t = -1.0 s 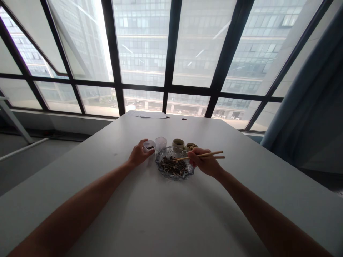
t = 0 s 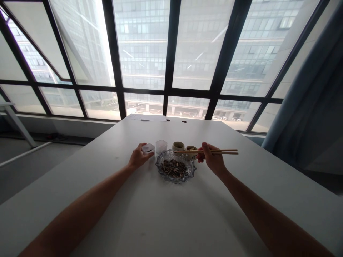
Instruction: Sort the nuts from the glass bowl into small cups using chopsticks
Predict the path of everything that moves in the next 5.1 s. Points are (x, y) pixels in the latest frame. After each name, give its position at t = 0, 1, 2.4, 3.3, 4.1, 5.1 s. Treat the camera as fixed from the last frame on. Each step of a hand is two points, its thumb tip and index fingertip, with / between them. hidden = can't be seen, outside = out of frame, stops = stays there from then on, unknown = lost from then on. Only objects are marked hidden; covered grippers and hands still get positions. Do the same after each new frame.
pair of wooden chopsticks: (206, 151) (213, 155) (197, 160) (197, 161) (196, 160) (197, 164)
left hand: (153, 153)/(147, 144) (182, 149)/(180, 139) (181, 146)/(175, 139) (152, 155)/(148, 143) (152, 154)/(147, 141) (153, 156)/(150, 143)
right hand: (204, 142)/(199, 151) (209, 147)/(205, 153) (188, 153)/(191, 164) (191, 154)/(191, 166) (188, 154)/(190, 163) (185, 159)/(190, 171)

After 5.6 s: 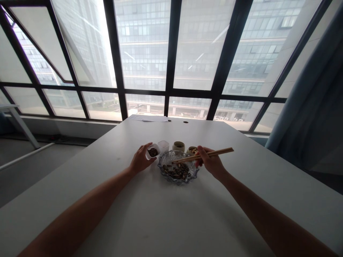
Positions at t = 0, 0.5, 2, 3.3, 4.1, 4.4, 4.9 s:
pair of wooden chopsticks: (203, 156) (207, 154) (201, 158) (202, 159) (211, 154) (207, 157) (213, 152)
right hand: (196, 146)/(195, 157) (200, 144)/(196, 155) (190, 154)/(195, 162) (193, 152)/(196, 162) (201, 145)/(203, 159) (195, 151)/(201, 162) (201, 146)/(204, 158)

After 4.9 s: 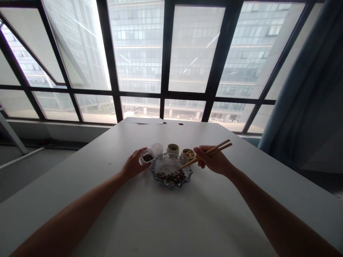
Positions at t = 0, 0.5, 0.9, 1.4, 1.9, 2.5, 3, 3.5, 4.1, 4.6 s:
pair of wooden chopsticks: (206, 156) (202, 158) (200, 158) (204, 153) (198, 152) (192, 152) (191, 152) (189, 153) (186, 155) (185, 155)
right hand: (193, 149)/(197, 161) (190, 155)/(196, 164) (190, 155)/(194, 164) (203, 140)/(201, 153) unknown

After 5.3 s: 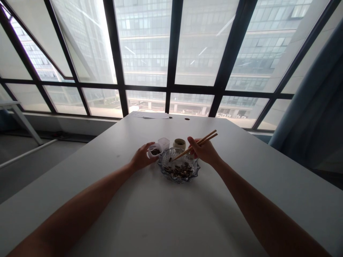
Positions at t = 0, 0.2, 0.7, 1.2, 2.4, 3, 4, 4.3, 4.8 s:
pair of wooden chopsticks: (195, 146) (191, 146) (190, 149) (207, 149) (213, 151) (210, 160) (208, 154) (206, 160) (222, 149)
left hand: (157, 157)/(155, 143) (157, 157)/(155, 143) (157, 157)/(155, 143) (156, 156)/(155, 142) (157, 156)/(155, 142) (158, 156)/(155, 142) (158, 156)/(154, 142) (157, 153)/(150, 140) (185, 148)/(179, 135)
right hand: (187, 137)/(189, 150) (182, 141)/(185, 151) (180, 143)/(183, 152) (208, 135)/(204, 147) (200, 143)/(202, 153) (193, 159)/(202, 169) (205, 145)/(201, 153) (198, 152)/(196, 159) (223, 138)/(214, 146)

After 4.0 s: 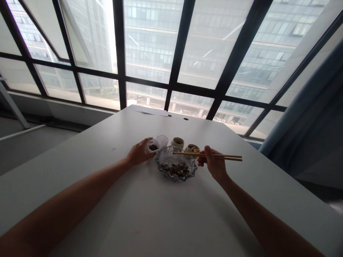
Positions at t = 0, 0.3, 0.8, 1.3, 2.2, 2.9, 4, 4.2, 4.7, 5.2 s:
pair of wooden chopsticks: (207, 156) (205, 161) (221, 152) (219, 154) (213, 155) (212, 155) (212, 158) (209, 160) (211, 157) (208, 159)
pale green ceramic cup: (178, 143) (178, 143) (180, 143) (184, 138) (180, 143) stops
left hand: (155, 153)/(153, 138) (154, 149)/(149, 136) (183, 147)/(178, 133) (183, 145)/(185, 127) (184, 147)/(178, 134) (157, 147)/(154, 138) stops
right hand: (205, 146)/(200, 154) (198, 153)/(195, 160) (224, 141)/(213, 148) (216, 145)/(209, 150) (200, 148)/(202, 161) (204, 147)/(203, 158) (199, 152)/(199, 162) (198, 153)/(198, 163) (201, 149)/(200, 159) (196, 154)/(198, 162)

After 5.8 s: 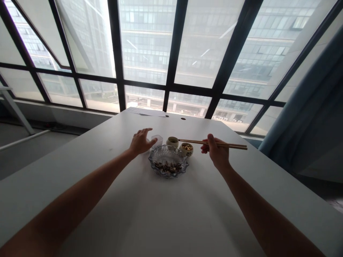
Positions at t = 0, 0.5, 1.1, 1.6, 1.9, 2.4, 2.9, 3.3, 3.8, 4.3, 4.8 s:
pair of wooden chopsticks: (213, 143) (205, 150) (211, 146) (198, 155) (203, 155) (201, 158) stops
left hand: (157, 140)/(153, 130) (177, 146)/(177, 131) (178, 146)/(175, 132) (162, 141)/(158, 132) (157, 144)/(153, 135) (155, 144)/(153, 136) (153, 145)/(153, 136) stops
right hand: (208, 134)/(203, 142) (197, 142)/(195, 149) (198, 137)/(197, 151) (184, 151)/(190, 161) (191, 147)/(193, 158) (187, 154)/(192, 163) (190, 150)/(193, 162) (189, 149)/(191, 160) stops

